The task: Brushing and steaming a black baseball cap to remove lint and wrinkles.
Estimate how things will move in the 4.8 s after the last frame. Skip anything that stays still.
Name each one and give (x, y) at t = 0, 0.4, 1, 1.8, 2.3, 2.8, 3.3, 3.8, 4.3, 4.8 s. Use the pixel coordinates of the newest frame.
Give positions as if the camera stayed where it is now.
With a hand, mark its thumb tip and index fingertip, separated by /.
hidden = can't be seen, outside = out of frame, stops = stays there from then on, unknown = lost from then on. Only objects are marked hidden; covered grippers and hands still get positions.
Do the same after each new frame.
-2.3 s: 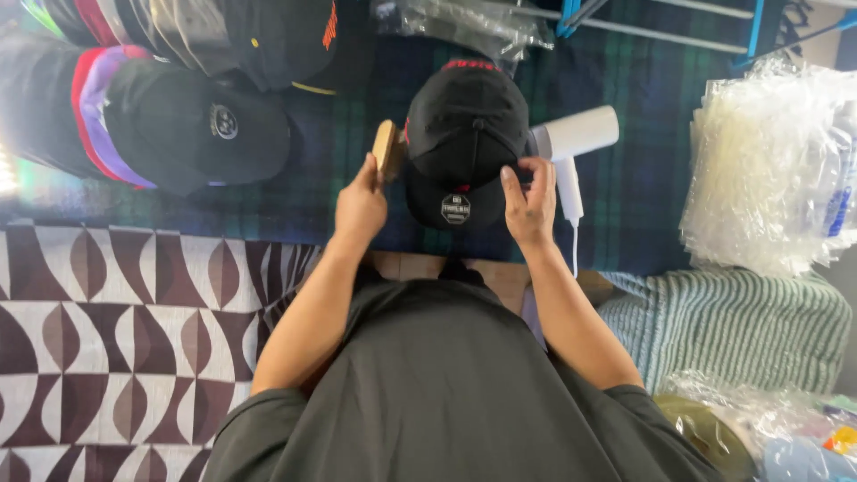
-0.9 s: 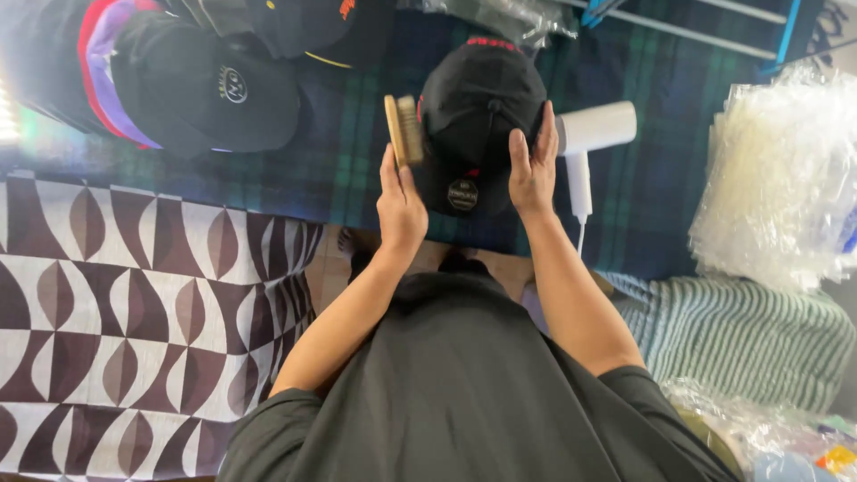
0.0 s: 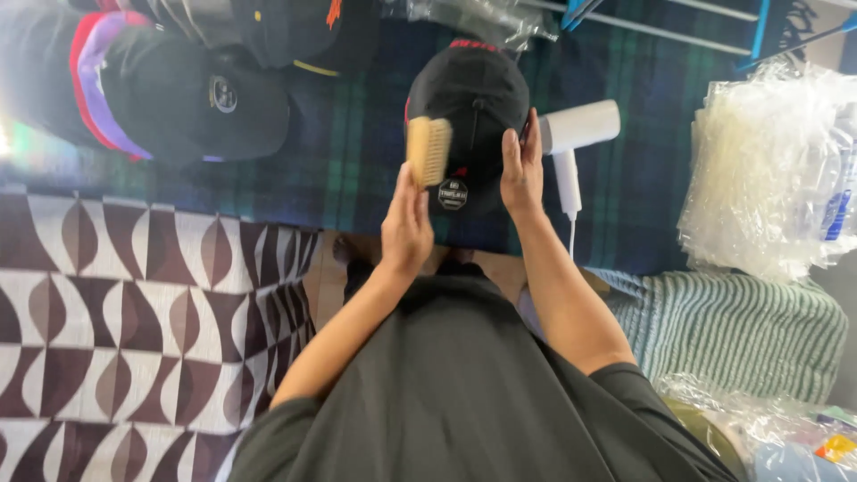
wooden bristle brush: (426, 158) (450, 92) (369, 180) (365, 159) (337, 111) (408, 156) (387, 143) (382, 127) (372, 128) (427, 85)
left hand: (422, 195)/(407, 165) (431, 131)/(424, 95) (369, 210)/(356, 188) (350, 186)/(336, 160) (319, 133)/(309, 110) (399, 185)/(396, 178) (383, 166)/(381, 159) (374, 133)/(375, 146) (364, 151)/(356, 143) (410, 120)/(397, 86)
right hand: (512, 131)/(536, 109) (509, 139)/(530, 118) (509, 134)/(529, 113) (513, 139)/(528, 120) (512, 139)/(527, 124) (510, 137)/(524, 124) (512, 142)/(524, 129) (512, 138)/(523, 128) (500, 163)/(525, 142) (493, 177)/(511, 160)

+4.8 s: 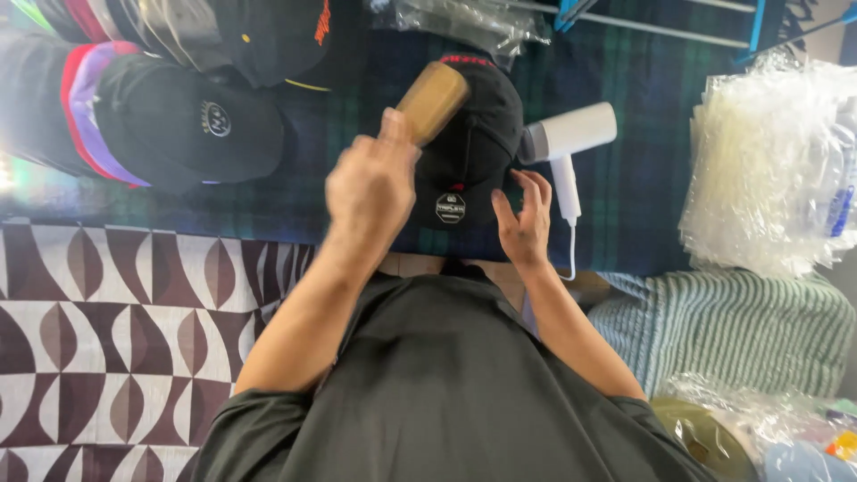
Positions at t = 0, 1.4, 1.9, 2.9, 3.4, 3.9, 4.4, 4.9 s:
wooden bristle brush: (426, 110) (392, 154) (440, 185) (525, 149) (488, 167) (420, 229) (424, 238) (454, 232)
left hand: (410, 144)/(395, 112) (396, 189)/(391, 172) (442, 230)/(427, 216) (422, 120)/(419, 88) stops
right hand: (494, 192)/(513, 175) (506, 151)/(527, 133) (432, 226)/(429, 202) (530, 165)/(522, 176) (498, 204)/(507, 184) (438, 249)/(442, 225) (451, 257)/(450, 234) (488, 243)/(481, 229)

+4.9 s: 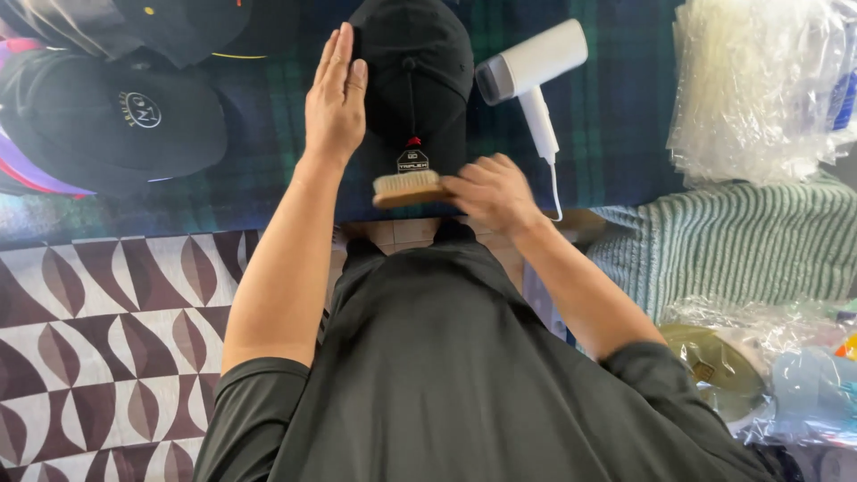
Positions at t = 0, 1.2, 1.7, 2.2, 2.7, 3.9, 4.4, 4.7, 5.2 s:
wooden bristle brush: (415, 189) (480, 140) (487, 104) (484, 44) (320, 153) (280, 129) (270, 133) stops
left hand: (358, 65)/(348, 29) (356, 63)/(346, 29) (353, 61)/(343, 25) (338, 64)/(333, 41) (382, 171)/(381, 155) (311, 148)/(297, 146) (359, 149)/(358, 138) (365, 150)/(362, 137) (348, 145)/(342, 125)
right hand: (453, 194)/(445, 180) (482, 160)/(471, 185) (493, 112)/(488, 130) (503, 82)/(507, 71) (373, 203)/(369, 177) (466, 131)/(468, 114) (468, 135)/(468, 120) (466, 128)/(465, 115) (473, 132)/(477, 117)

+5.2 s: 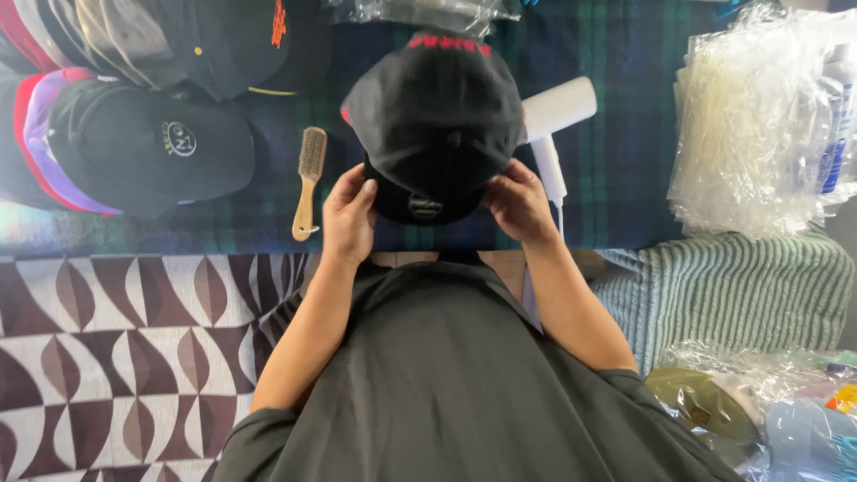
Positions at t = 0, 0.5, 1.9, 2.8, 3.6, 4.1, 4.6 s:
black baseball cap with red lettering: (433, 126) (464, 271) (430, 103) (432, 105) (435, 99) (435, 101) (433, 108)
left hand: (372, 183)/(367, 165) (465, 196)/(475, 205) (358, 135)/(347, 129) (419, 187)/(406, 189) (381, 76)/(381, 86) (379, 66)/(382, 76) (362, 85)/(365, 94)
right hand: (489, 178)/(494, 165) (475, 206)/(477, 207) (500, 110)/(502, 112) (442, 186)/(442, 197) (503, 124)/(498, 110) (484, 64)/(479, 60) (493, 97)/(486, 90)

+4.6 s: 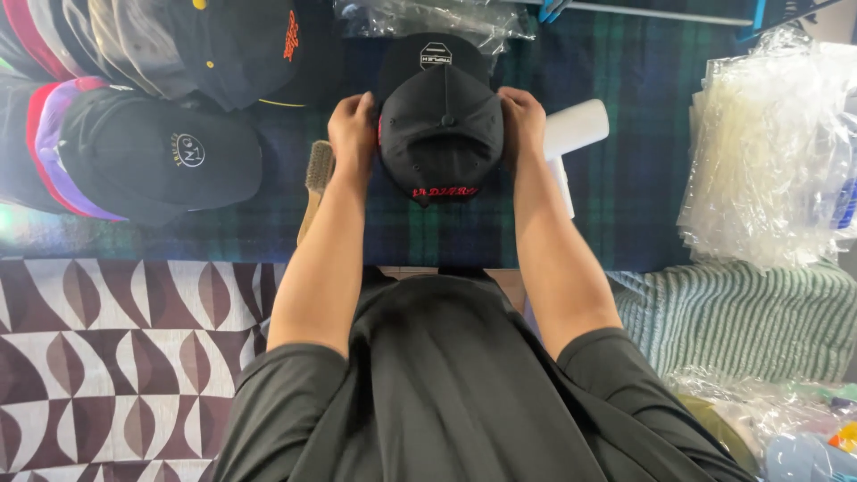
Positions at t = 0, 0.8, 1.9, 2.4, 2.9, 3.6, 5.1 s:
wooden bristle brush: (316, 181) (316, 181) (317, 208) (382, 184) (341, 208) (348, 216) (364, 170)
black baseball cap with red lettering: (439, 120) (436, 121) (429, 133) (429, 133) (422, 134) (423, 139) (435, 132)
left hand: (368, 95)/(371, 103) (422, 202)/(408, 203) (336, 228)/(340, 217) (396, 194)/(388, 191) (373, 213)/(368, 202) (374, 219)/(373, 210) (378, 185)/(368, 170)
right hand: (501, 109)/(495, 102) (448, 199)/(451, 208) (408, 262)/(406, 242) (478, 209)/(475, 211) (488, 173)/(489, 173) (482, 176)/(488, 173) (476, 178)/(486, 172)

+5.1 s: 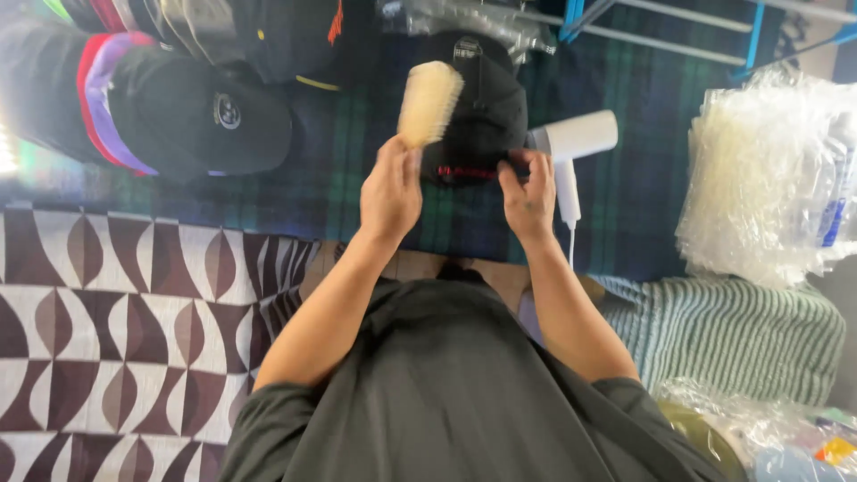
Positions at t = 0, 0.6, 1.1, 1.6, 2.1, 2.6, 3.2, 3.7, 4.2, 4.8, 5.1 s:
wooden bristle brush: (427, 111) (401, 118) (384, 158) (527, 135) (466, 241) (456, 186) (435, 179) (445, 209) (499, 199) (549, 151) (534, 127)
left hand: (414, 157)/(406, 144) (392, 154)/(391, 149) (390, 195)/(384, 194) (433, 170)/(442, 147) (444, 85)/(456, 67) (442, 83)/(455, 67) (409, 73)/(426, 75) (418, 69)/(427, 62) (435, 81)/(436, 66) (434, 171)/(414, 137) (461, 185)/(417, 142)
right hand: (502, 165)/(512, 161) (501, 171)/(512, 162) (466, 209)/(469, 203) (521, 170)/(518, 168) (486, 232)/(490, 233) (489, 206)/(488, 194) (458, 204)/(460, 176) (452, 241)/(465, 213) (499, 226)/(491, 225) (549, 169)/(557, 156) (539, 161)/(533, 152)

